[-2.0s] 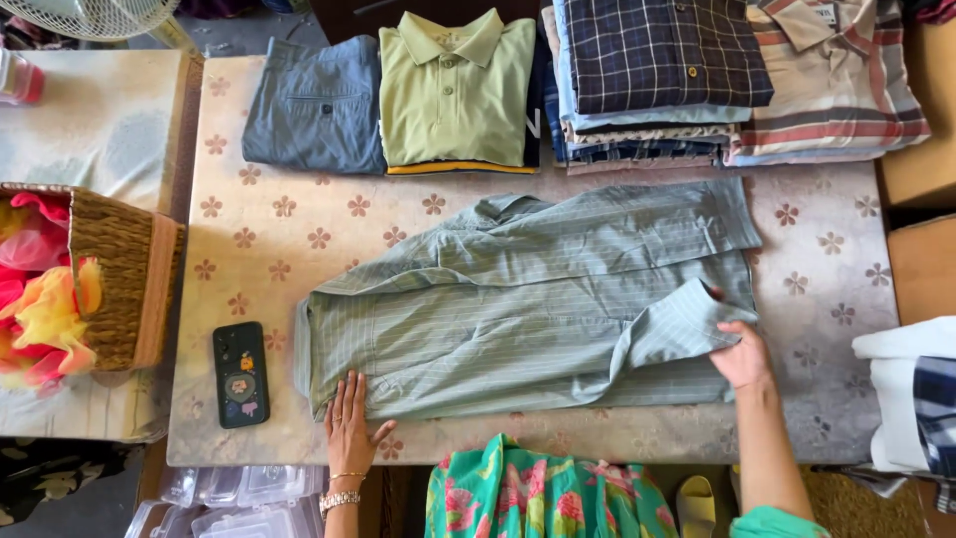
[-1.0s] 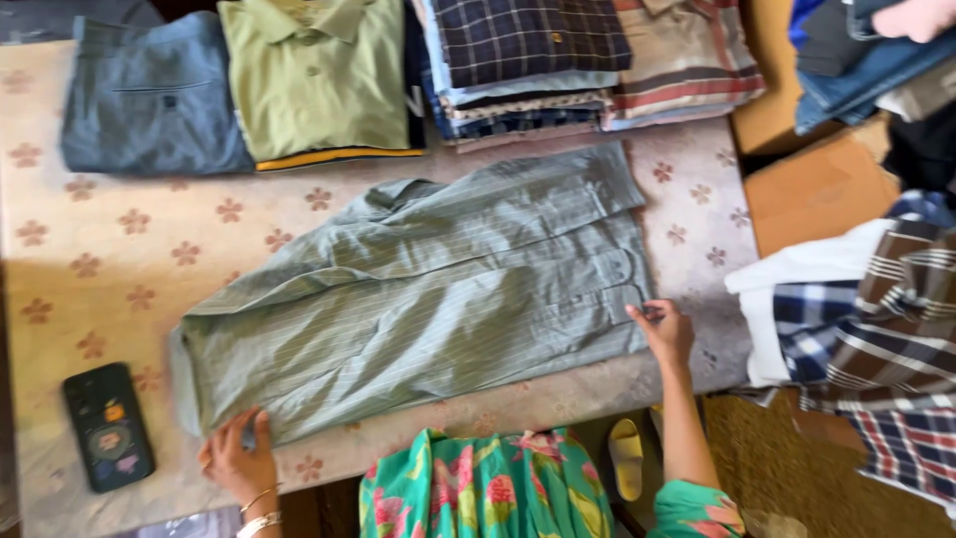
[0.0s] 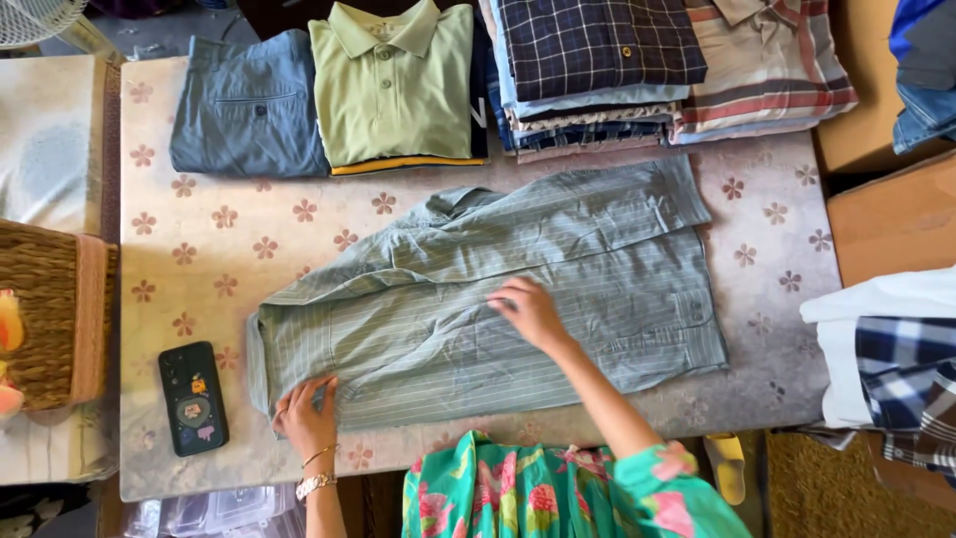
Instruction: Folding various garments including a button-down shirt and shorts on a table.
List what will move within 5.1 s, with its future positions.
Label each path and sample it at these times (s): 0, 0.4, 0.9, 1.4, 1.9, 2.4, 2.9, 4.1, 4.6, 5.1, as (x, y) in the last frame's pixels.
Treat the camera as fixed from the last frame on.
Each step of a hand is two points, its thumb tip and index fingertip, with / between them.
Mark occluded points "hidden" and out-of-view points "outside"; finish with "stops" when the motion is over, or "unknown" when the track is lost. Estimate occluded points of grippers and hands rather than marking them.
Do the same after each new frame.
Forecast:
light green striped button-down shirt: (485, 299) (486, 306) (484, 298) (468, 295) (447, 297) (454, 296) (471, 298) (495, 308) (497, 309) (485, 289)
left hand: (333, 383)/(325, 380) (291, 406)/(285, 403) (297, 407)/(285, 404) (289, 403)/(275, 406) (280, 416)/(267, 410) (285, 408)/(271, 406) (272, 400)/(230, 420) (408, 377)/(393, 343) (395, 236)/(395, 231) (317, 221)/(286, 206)
right hand: (496, 303)/(495, 296) (436, 323)/(449, 314) (446, 311)/(457, 289) (689, 351)/(718, 345) (690, 342)/(708, 340) (703, 338)/(711, 341) (692, 346)/(712, 347) (651, 319)/(679, 289) (668, 320)/(695, 289) (677, 222)/(682, 209)

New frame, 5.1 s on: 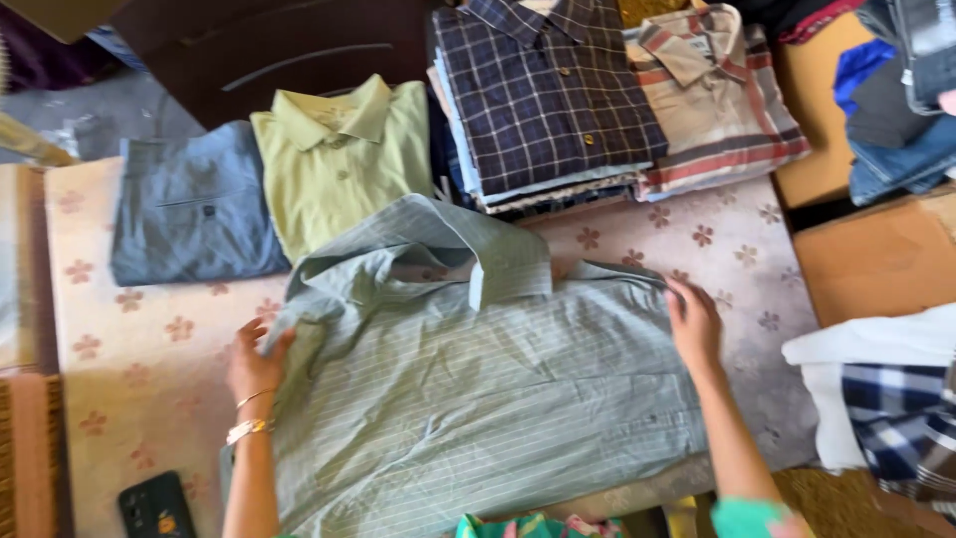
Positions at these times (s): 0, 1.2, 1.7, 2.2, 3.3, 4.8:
light green striped button-down shirt: (478, 389) (474, 386) (483, 423) (488, 430) (486, 419) (507, 431)
left hand: (291, 332)/(257, 320) (246, 378)/(244, 373) (284, 470)/(281, 453) (308, 468)/(282, 447) (259, 412)/(244, 413) (332, 466)/(317, 449)
right hand: (666, 296)/(669, 281) (664, 289)/(660, 281) (687, 356)/(676, 348) (638, 361)/(647, 344) (666, 302)/(682, 296) (598, 415)/(587, 401)

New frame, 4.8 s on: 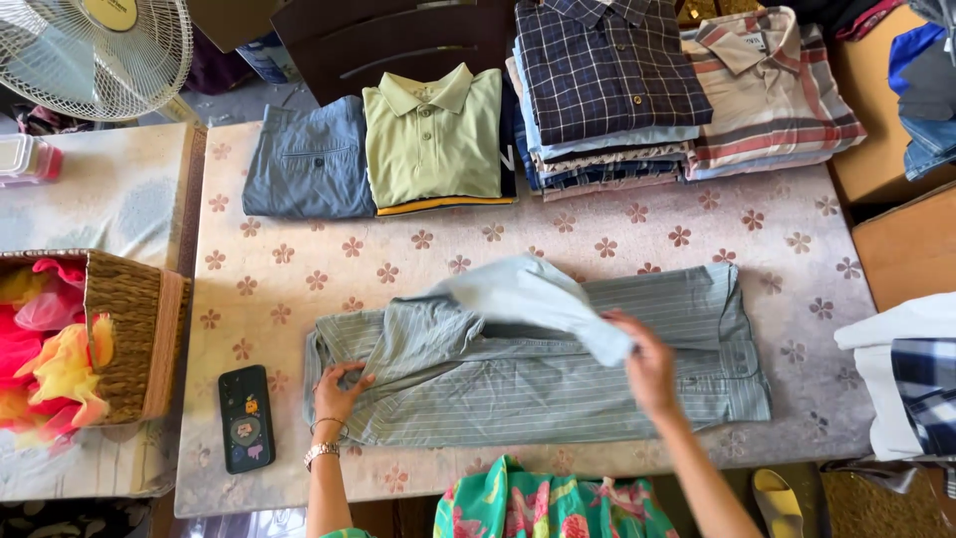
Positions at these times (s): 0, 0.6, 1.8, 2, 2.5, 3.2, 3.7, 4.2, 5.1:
light green striped button-down shirt: (530, 359) (537, 361) (523, 358) (521, 358) (522, 357) (538, 363) (485, 353) (489, 358) (514, 324)
left hand: (372, 376)/(361, 361) (368, 381)/(366, 365) (354, 361)/(330, 365) (351, 358)/(326, 368) (522, 419)/(532, 408) (406, 365)/(383, 341) (329, 345)/(326, 337) (302, 334)/(293, 334) (454, 334)/(429, 307)
right hand: (615, 343)/(605, 328) (822, 405)/(792, 400) (716, 314)/(716, 315) (714, 315)/(715, 315) (724, 322)/(730, 323) (721, 332)/(753, 315) (727, 285)/(737, 273) (707, 263)/(724, 263) (568, 321)/(590, 285)

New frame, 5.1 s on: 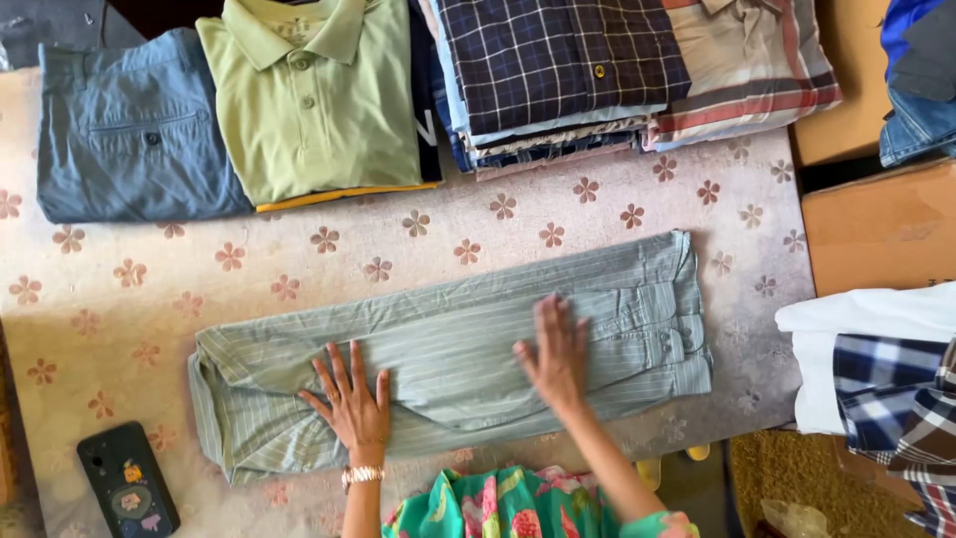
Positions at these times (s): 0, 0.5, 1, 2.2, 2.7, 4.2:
light green striped button-down shirt: (456, 359) (430, 364) (414, 376) (410, 385) (438, 391) (442, 374)
left hand: (386, 370)/(351, 342) (404, 394)/(363, 367) (480, 409)/(471, 380) (442, 378)/(433, 370) (482, 412)/(463, 376) (443, 330)/(424, 292)
right hand: (518, 348)/(539, 302) (671, 325)/(711, 319) (623, 314)/(646, 288) (544, 342)/(567, 321) (579, 339)/(591, 322) (470, 342)/(487, 291)

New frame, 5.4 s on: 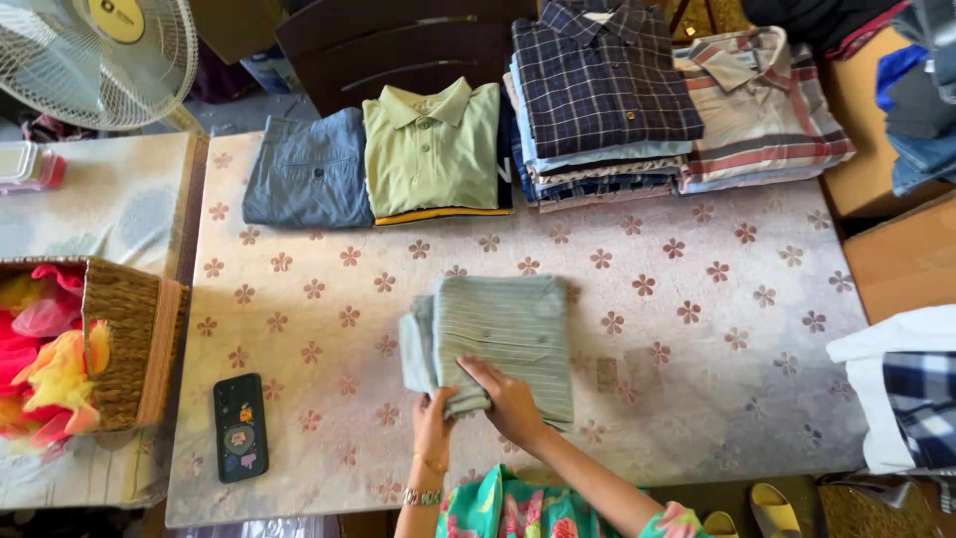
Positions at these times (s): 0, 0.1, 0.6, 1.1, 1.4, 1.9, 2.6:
light green striped button-down shirt: (493, 351) (457, 340) (504, 353) (502, 346) stops
left hand: (444, 390)/(446, 385) (424, 385)/(431, 367) (462, 362)/(451, 344) (447, 387)/(439, 387) (435, 396)/(428, 394) (449, 401)/(406, 381) (496, 404)/(462, 364)
right hand: (479, 394)/(463, 354) (480, 379)/(461, 345) (582, 321)/(595, 314) (562, 366)/(573, 366) (565, 385)/(576, 393) (568, 376)/(587, 352) (520, 373)/(545, 327)

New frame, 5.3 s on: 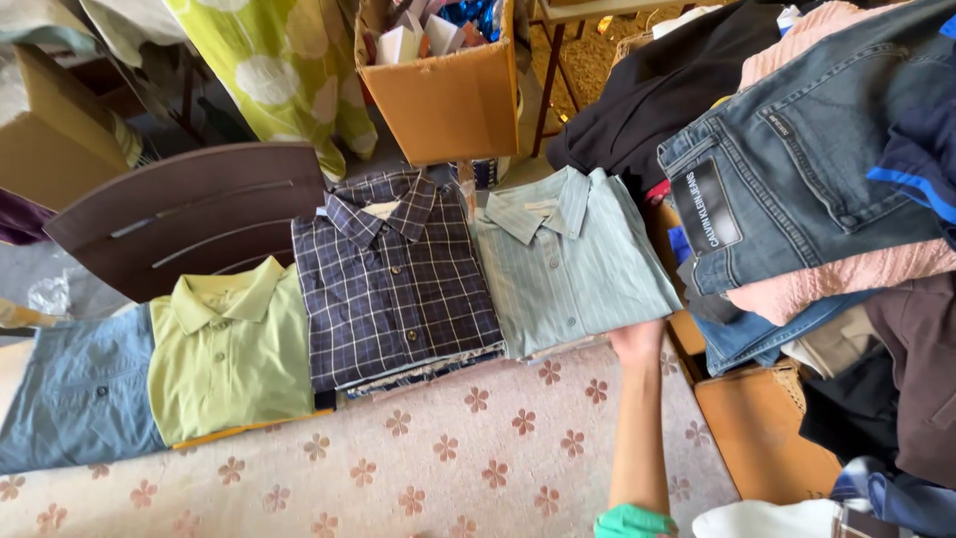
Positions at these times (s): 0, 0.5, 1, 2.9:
right hand: (658, 287)/(630, 267) (637, 324)/(649, 311) (555, 329)/(580, 287) outside

